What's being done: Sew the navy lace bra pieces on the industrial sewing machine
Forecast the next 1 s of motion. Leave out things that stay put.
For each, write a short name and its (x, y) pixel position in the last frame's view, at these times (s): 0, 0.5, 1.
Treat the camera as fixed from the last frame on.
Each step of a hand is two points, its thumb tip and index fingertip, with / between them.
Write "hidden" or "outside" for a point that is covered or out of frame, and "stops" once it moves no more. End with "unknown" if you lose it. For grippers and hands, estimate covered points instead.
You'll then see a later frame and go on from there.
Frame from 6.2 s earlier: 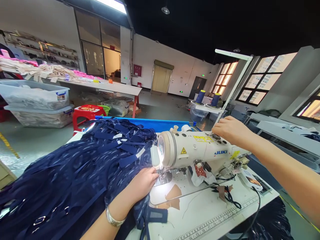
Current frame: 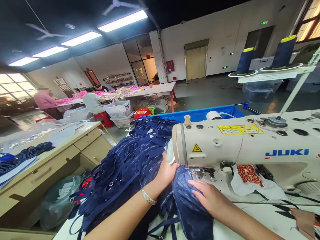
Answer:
navy lace bra piece: (189, 200) (193, 209) (196, 206)
left hand: (178, 163)/(175, 149) (182, 187)/(187, 179) (187, 184)/(190, 178)

